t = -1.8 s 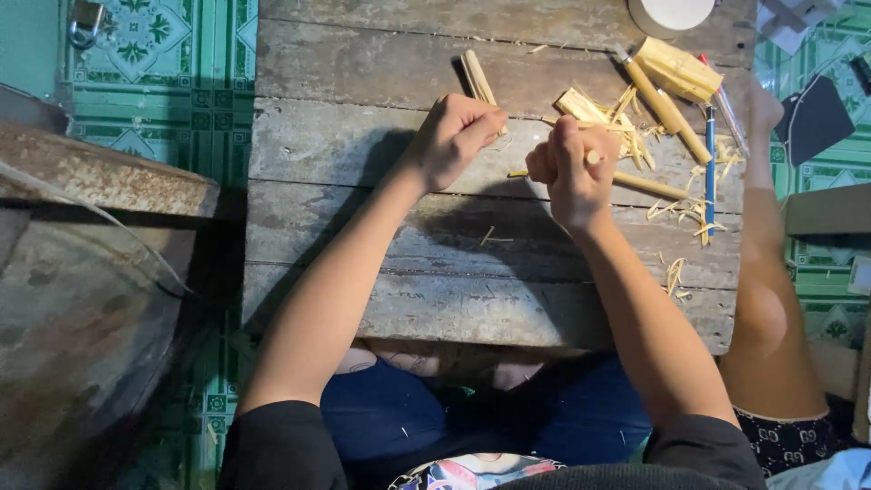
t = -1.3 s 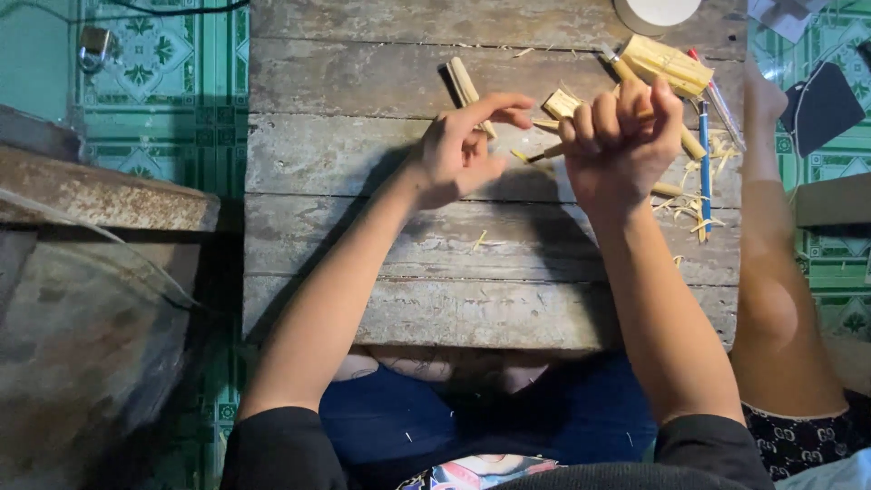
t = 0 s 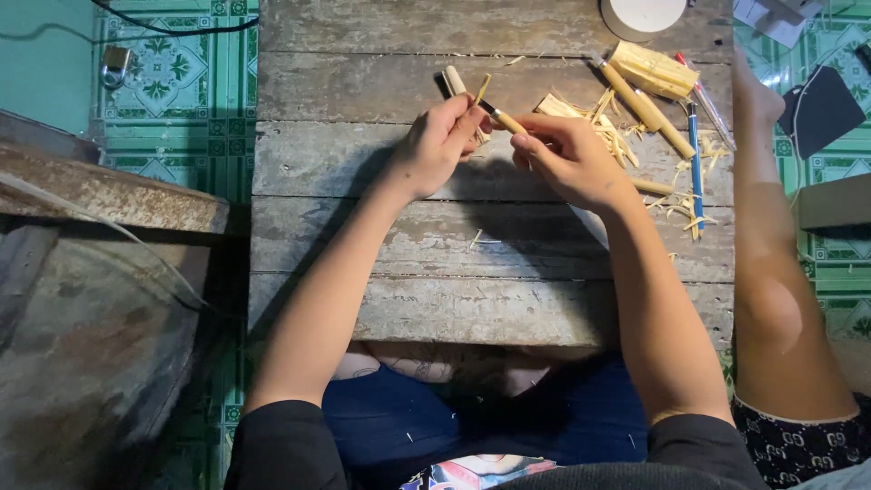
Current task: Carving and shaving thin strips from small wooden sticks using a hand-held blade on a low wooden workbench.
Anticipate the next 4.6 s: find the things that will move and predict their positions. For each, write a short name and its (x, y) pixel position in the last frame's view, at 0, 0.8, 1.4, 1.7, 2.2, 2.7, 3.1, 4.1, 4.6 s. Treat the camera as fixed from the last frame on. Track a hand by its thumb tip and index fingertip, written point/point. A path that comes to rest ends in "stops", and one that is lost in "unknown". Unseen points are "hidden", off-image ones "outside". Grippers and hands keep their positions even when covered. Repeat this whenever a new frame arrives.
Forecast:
small wooden stick: (457, 86) (457, 86) (457, 86) (457, 86) (457, 86) (457, 86) (466, 96) (484, 120) (490, 128)
wooden-handled carving knife: (513, 125) (519, 112) (537, 88) (564, 76) (767, 32) (704, 58) (653, 96) (646, 102) (646, 102)
wooden-handled narrow carving chisel: (651, 186) (651, 186) (651, 186) (651, 186) (651, 186) (651, 186) (651, 186) (628, 178) (609, 167)
thin wood sliver: (478, 99) (479, 100) (440, 52) (473, 144) (497, 232) (628, 107) (592, 97) stops
left hand: (481, 106)/(484, 132) (480, 109)/(485, 137) (437, 67)/(451, 78) (491, 156)/(484, 153) (492, 244)/(482, 236) (613, 108)/(609, 94) (498, 79)/(529, 68) (482, 112)/(485, 87) (488, 118)/(482, 107)
right hand: (518, 137)/(497, 130) (519, 125)/(507, 118) (544, 101)/(536, 83) (567, 96)/(562, 70) (704, 51)/(720, 16) (675, 77)/(675, 53) (626, 104)/(631, 87) (617, 174)/(624, 164) (613, 183)/(608, 173)

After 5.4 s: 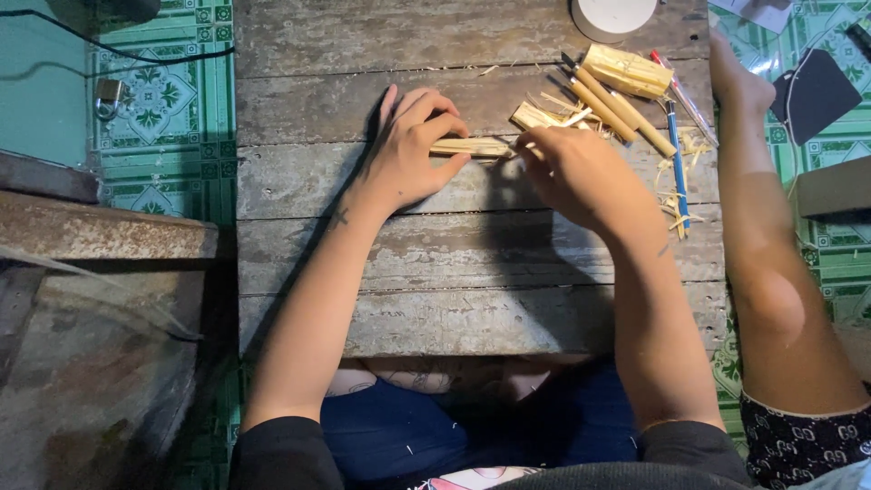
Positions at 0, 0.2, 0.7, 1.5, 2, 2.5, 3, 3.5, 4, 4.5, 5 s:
small wooden stick: (470, 147) (467, 138) (461, 134) (462, 132) stops
wooden-handled narrow carving chisel: (529, 151) (503, 148) (486, 138) (476, 141) (473, 136) stops
left hand: (467, 157)/(461, 142) (461, 152)/(458, 137) (477, 164)/(453, 84) (470, 164)/(449, 95) (463, 157)/(449, 97) (448, 167)/(447, 98) (459, 161)/(445, 97) (474, 155)/(447, 93) (469, 154)/(447, 95) (458, 157)/(448, 96) (458, 152)/(451, 95)
right hand: (533, 163)/(532, 155) (519, 167)/(514, 154) (497, 157)/(498, 132) (480, 169)/(490, 132) (481, 167)/(491, 127) (471, 161)/(489, 134) (478, 157)/(480, 143) (479, 168)/(483, 140) (477, 168)/(484, 149) (477, 168)/(480, 139) (482, 169)/(477, 126)

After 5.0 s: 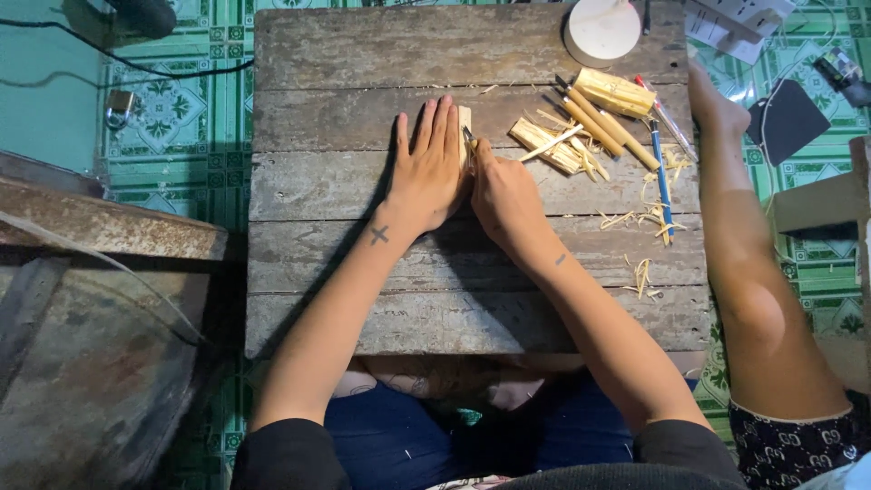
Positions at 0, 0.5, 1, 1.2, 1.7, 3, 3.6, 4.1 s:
left hand: (461, 160)/(454, 108) (464, 162)/(454, 109) (455, 158)/(454, 109) (451, 160)/(452, 108) (449, 165)/(455, 114) (447, 171)/(461, 122) (442, 170)/(458, 119) (436, 174)/(457, 121)
right hand: (483, 176)/(479, 136) (486, 184)/(481, 138) (478, 183)/(480, 138) (479, 172)/(478, 141) (483, 165)/(484, 125) (483, 159)/(478, 145) (473, 161)/(474, 148) (473, 157)/(471, 146)

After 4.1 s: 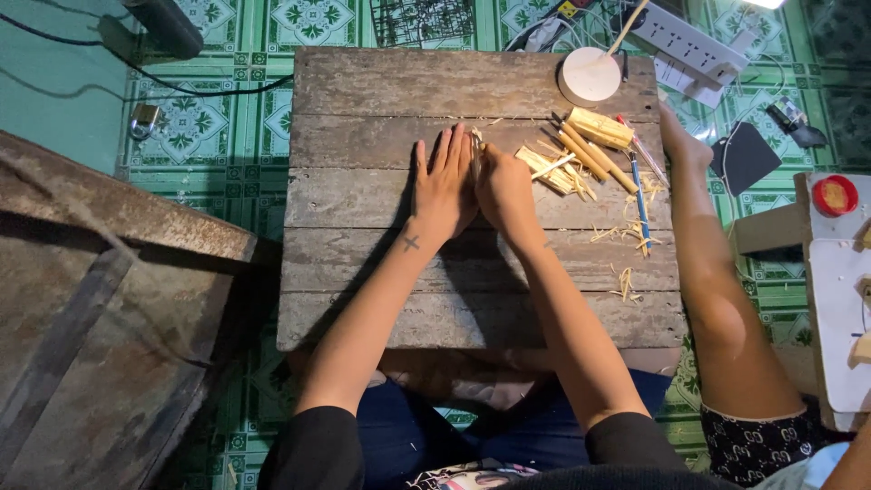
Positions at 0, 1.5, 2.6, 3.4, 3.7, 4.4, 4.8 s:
small wooden stick: (476, 151) (487, 173) (486, 170) (486, 170) (485, 169) (468, 154) (477, 138)
wooden-handled narrow carving chisel: (482, 147) (537, 125) (509, 177) (498, 169) (497, 168) (533, 106) (538, 143)
left hand: (446, 181)/(468, 135) (460, 168)/(474, 142) (499, 195)/(475, 134) (486, 193)/(480, 139) (486, 192)/(478, 139) (476, 165)/(472, 149) (479, 144)/(466, 112)
right hand: (481, 166)/(479, 157) (544, 141)/(537, 124) (513, 197)/(514, 167) (507, 199)/(502, 160) (498, 197)/(504, 163) (541, 122)/(528, 97) (530, 145)/(530, 131)

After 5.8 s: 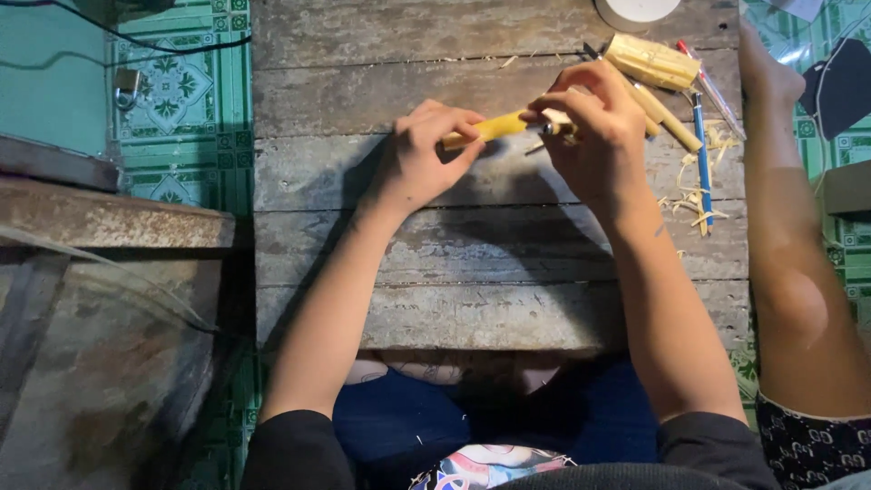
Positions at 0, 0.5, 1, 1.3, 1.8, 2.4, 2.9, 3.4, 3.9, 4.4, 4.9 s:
small wooden stick: (490, 129) (478, 216) (494, 245) (492, 240) stops
wooden-handled narrow carving chisel: (555, 133) (578, 188) (528, 259) (518, 258) (513, 257) (512, 250) (511, 245) (509, 240) stops
left hand: (477, 145)/(480, 132) (483, 247)/(476, 222) (516, 270)/(485, 219) (512, 265)/(482, 213) (508, 266)/(489, 212) (512, 270)/(491, 211) (509, 262)/(492, 211) (498, 259)/(493, 212) (487, 259)/(492, 211) (495, 259)/(490, 211) (511, 265)/(488, 211)
right hand: (527, 111)/(536, 104) (580, 216)/(574, 191) (533, 283)/(529, 249) (528, 285)/(520, 249) (522, 282)/(511, 247) (519, 281)/(510, 245) (511, 277)/(507, 244) (509, 275)/(508, 241) (514, 276)/(509, 233) (515, 269)/(505, 229) (523, 266)/(510, 232)

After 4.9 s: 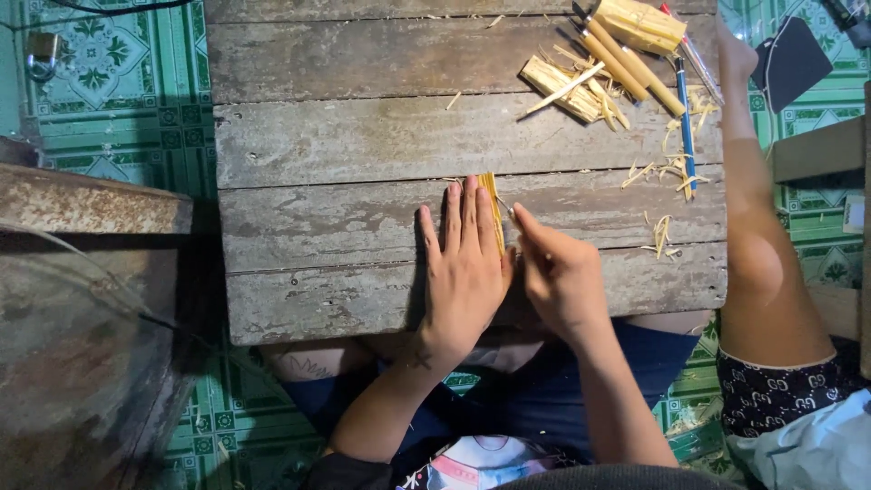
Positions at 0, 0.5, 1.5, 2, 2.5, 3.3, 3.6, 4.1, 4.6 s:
wooden-handled narrow carving chisel: (512, 214) (504, 205) (507, 204) (510, 208) (504, 197) (517, 208) (519, 209) (517, 205) (516, 195)
left hand: (509, 245)/(485, 187) (494, 241)/(484, 188) (492, 240)/(485, 188) (511, 243)/(483, 187) (484, 241)/(484, 186) (518, 247)/(492, 186) (516, 249)/(494, 186) (518, 243)/(498, 183) (514, 242)/(496, 185)
right hand: (524, 244)/(511, 208) (515, 239)/(505, 198) (519, 237)/(506, 195) (521, 235)/(510, 198) (523, 238)/(504, 193) (525, 243)/(520, 200) (527, 243)/(522, 200) (523, 237)/(517, 193) (529, 227)/(516, 188)

